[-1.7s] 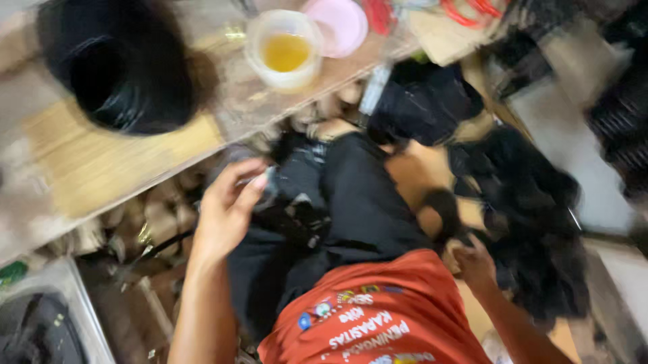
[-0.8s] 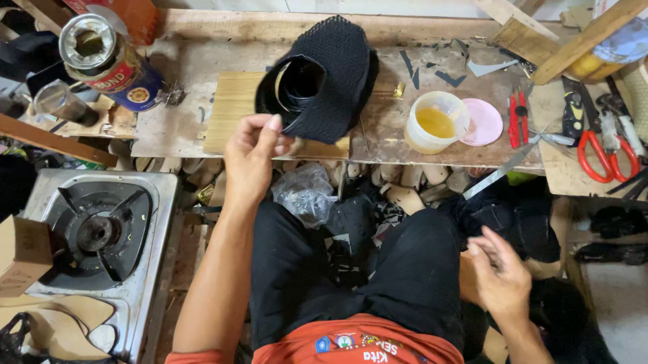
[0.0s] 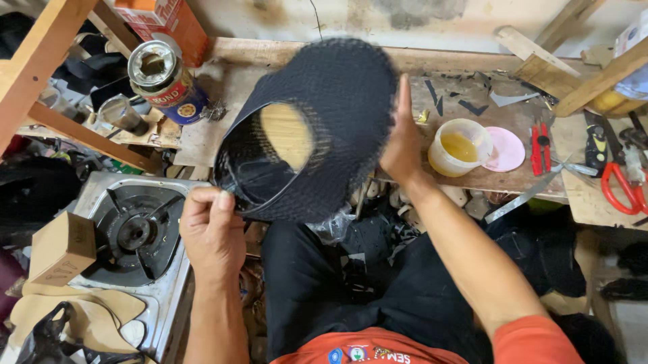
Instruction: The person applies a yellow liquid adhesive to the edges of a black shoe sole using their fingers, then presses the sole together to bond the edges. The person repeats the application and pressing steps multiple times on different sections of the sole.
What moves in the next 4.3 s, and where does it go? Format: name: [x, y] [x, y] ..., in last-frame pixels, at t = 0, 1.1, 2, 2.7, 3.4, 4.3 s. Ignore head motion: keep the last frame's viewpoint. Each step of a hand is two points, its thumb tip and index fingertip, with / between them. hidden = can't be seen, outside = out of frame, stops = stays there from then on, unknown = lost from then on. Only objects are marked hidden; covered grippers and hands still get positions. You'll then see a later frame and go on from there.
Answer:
black mesh shoe upper: [319, 136] [349, 84] [196, 247] [256, 260] [323, 270] [300, 273]
black mesh shoe upper: hidden hidden [361, 94] [350, 102] stops
left hand: [230, 194]/[221, 194] [334, 125]/[340, 115] [257, 215]/[245, 209] [330, 205]/[318, 215] [345, 211]/[344, 218] [361, 202]/[368, 194]
right hand: [357, 119]/[407, 53] [361, 147]/[397, 80] [406, 90]/[403, 40] [452, 148]/[463, 123] [427, 174]/[445, 147] [415, 215]/[395, 200]

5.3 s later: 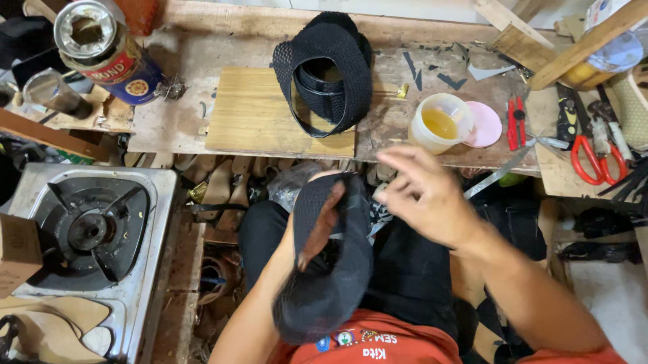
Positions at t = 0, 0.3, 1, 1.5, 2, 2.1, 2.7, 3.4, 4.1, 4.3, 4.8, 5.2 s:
black mesh shoe upper: [326, 261] [272, 262] [314, 257] [324, 259] [324, 239] [321, 245] [329, 247] [340, 248] [326, 254] [334, 251] [338, 252] [340, 247]
left hand: [339, 182]/[341, 181] [321, 184]/[325, 179] [325, 185]/[334, 176] [330, 186]/[347, 180] [323, 186]/[332, 184] [316, 190]/[327, 191] [312, 185]/[324, 193] [337, 196]/[339, 198] [333, 199]/[351, 206] [341, 201]/[356, 207] [348, 203]/[360, 195] [350, 209]/[359, 205]
right hand: [387, 194]/[383, 159] [415, 146]/[430, 114] [372, 231]/[365, 202] [388, 199]/[370, 193] [372, 221]/[370, 181] [390, 196]/[388, 164] [426, 165]/[425, 160] [388, 205]/[373, 201] [406, 154]/[415, 132] [418, 150]/[431, 116] [393, 224]/[380, 204] [399, 221]/[378, 215]

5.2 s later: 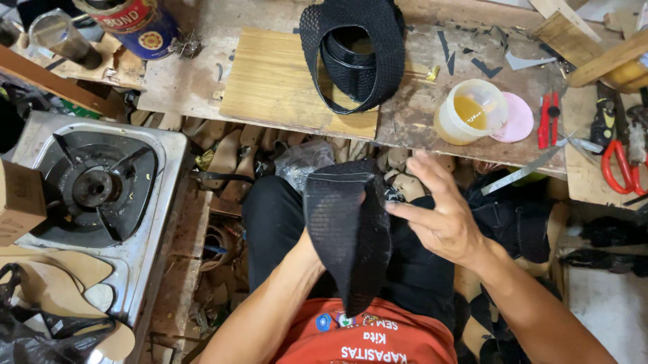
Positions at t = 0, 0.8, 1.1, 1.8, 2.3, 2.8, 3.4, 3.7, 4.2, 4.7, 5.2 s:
black mesh shoe upper: [348, 231] [324, 231] [324, 230] [336, 238] [328, 232] [332, 226] [319, 216] [327, 212] [331, 218] [325, 227] [320, 229]
left hand: [362, 193]/[372, 190] [346, 191]/[336, 219] [343, 196]/[343, 212] [359, 205]/[370, 215] [355, 198]/[360, 213] [355, 206]/[352, 224] [341, 191]/[337, 217] [348, 190]/[363, 203] [359, 196]/[345, 225] [357, 203]/[364, 224] [347, 204]/[363, 215]
right hand: [411, 210]/[391, 202] [429, 143]/[441, 122] [451, 126]/[467, 110] [409, 211]/[386, 200] [412, 214]/[392, 206] [389, 228]/[388, 182] [456, 124]/[474, 113] [417, 204]/[414, 176] [413, 192]/[400, 177] [454, 149]/[465, 128] [433, 184]/[432, 162]

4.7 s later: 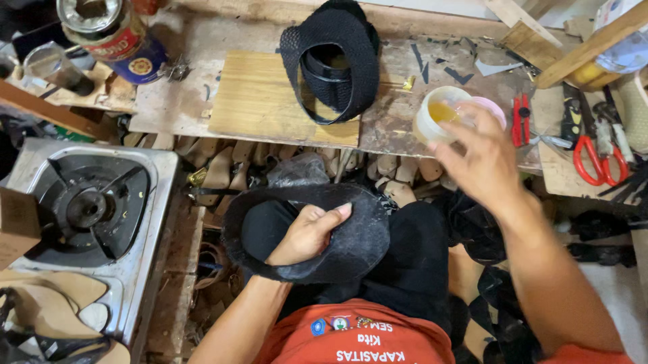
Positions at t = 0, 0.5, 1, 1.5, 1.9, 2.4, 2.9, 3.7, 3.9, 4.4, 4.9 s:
black mesh shoe upper: [316, 235] [311, 236] [315, 249] [316, 260] [312, 237] [307, 243] [316, 251] [305, 250] [310, 252] [312, 260] [310, 224]
left hand: [346, 209]/[354, 229] [336, 210]/[352, 220] [345, 221]/[354, 236] [341, 218]/[355, 210] [340, 213]/[355, 213] [341, 217]/[357, 211] [354, 233]/[369, 217] [323, 203]/[340, 200] [330, 207]/[347, 203] [337, 216]/[353, 211] [310, 182]/[317, 179]
right hand: [434, 152]/[442, 131] [416, 186]/[413, 165] [397, 197]/[373, 188] [373, 220]/[368, 181] [409, 138]/[427, 111] [404, 205]/[398, 181] [400, 200]/[379, 189] [434, 145]/[438, 134] [389, 204]/[371, 186] [389, 199]/[368, 192] [424, 132]/[438, 105]

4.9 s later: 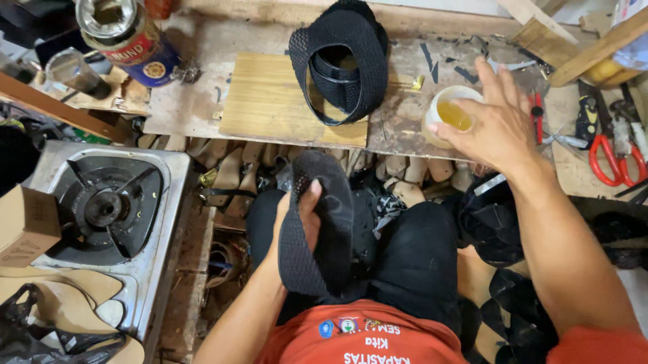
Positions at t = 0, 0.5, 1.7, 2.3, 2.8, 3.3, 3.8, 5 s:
black mesh shoe upper: [319, 224] [333, 235] [341, 250] [335, 234] [337, 235] [340, 239] [341, 246] [338, 229]
left hand: [318, 183]/[326, 179] [341, 196]/[353, 190] [352, 211]/[363, 196] [341, 194]/[348, 185] [341, 201]/[350, 194] [350, 203]/[360, 190] [353, 210]/[364, 194] [356, 205]/[367, 212]
right hand: [433, 132]/[448, 105] [437, 129]/[453, 112] [409, 200]/[387, 188] [373, 229]/[373, 188] [428, 154]/[444, 123] [392, 217]/[374, 204] [402, 204]/[384, 192] [426, 137]/[442, 113]

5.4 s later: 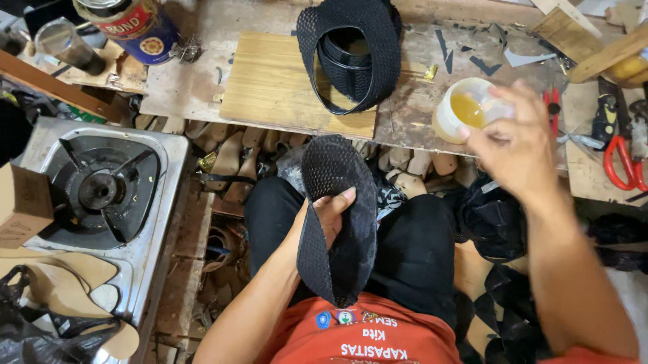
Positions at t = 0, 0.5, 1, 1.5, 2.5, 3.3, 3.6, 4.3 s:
black mesh shoe upper: [338, 220] [346, 230] [341, 217] [328, 206] [332, 203] [310, 205] [300, 198] [323, 195]
left hand: [353, 192]/[362, 187] [366, 204]/[367, 223] [354, 189]/[359, 197] [349, 191]/[350, 198] [355, 179]/[364, 181] [347, 194]/[355, 191] [340, 188]/[349, 181] [364, 195]/[377, 192]
right hand: [461, 133]/[476, 134] [402, 203]/[388, 187] [396, 215]/[392, 193] [449, 141]/[466, 121] [400, 207]/[381, 201] [442, 139]/[458, 101] [467, 132]/[476, 132] [402, 206]/[382, 197]

